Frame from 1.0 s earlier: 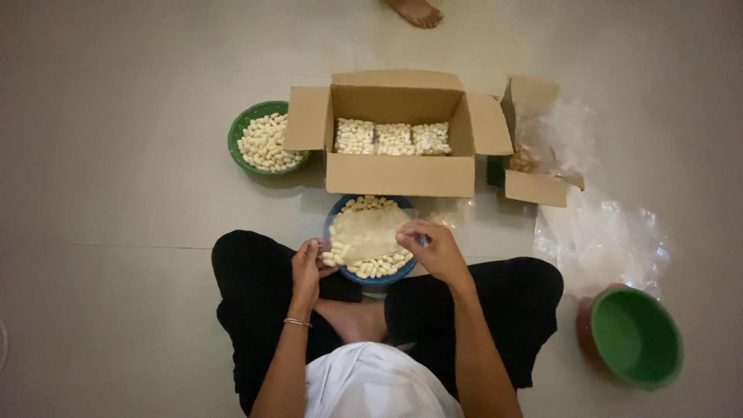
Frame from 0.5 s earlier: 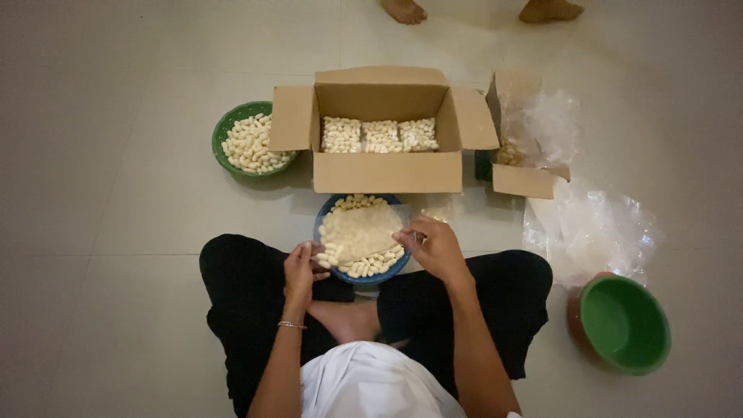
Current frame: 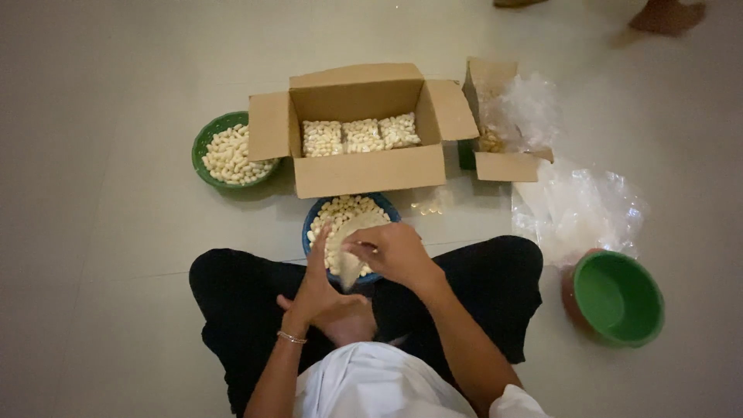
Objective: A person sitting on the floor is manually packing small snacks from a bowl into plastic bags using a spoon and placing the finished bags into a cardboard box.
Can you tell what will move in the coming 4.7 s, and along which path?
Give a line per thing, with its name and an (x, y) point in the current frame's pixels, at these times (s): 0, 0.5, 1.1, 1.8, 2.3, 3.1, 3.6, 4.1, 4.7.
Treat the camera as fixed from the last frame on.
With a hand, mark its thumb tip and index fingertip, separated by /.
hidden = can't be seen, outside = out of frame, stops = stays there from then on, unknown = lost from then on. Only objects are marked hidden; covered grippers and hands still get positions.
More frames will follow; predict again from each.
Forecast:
clear plastic bag with a few snacks: (352, 245) (349, 245) (319, 236) (324, 238) (326, 228) (340, 234) (338, 229) (334, 227) (323, 230)
metal spoon: hidden hidden (417, 230) (392, 231) (387, 232) (393, 225) (400, 215) (377, 215) (394, 225)
left hand: (371, 300)/(327, 224) (355, 296)/(332, 231) (314, 256)/(298, 222) (309, 259)/(301, 223) (304, 253)/(296, 213) (317, 264)/(312, 220) (311, 256)/(310, 213) (311, 255)/(310, 210) (307, 254)/(297, 219)
right hand: (349, 247)/(347, 244) (351, 237)/(354, 238) (453, 204)/(433, 203) (407, 230)/(394, 236) (414, 227)/(403, 227) (421, 228)/(412, 227) (433, 219)/(421, 217) (410, 211)/(398, 212) (413, 235)/(406, 229)

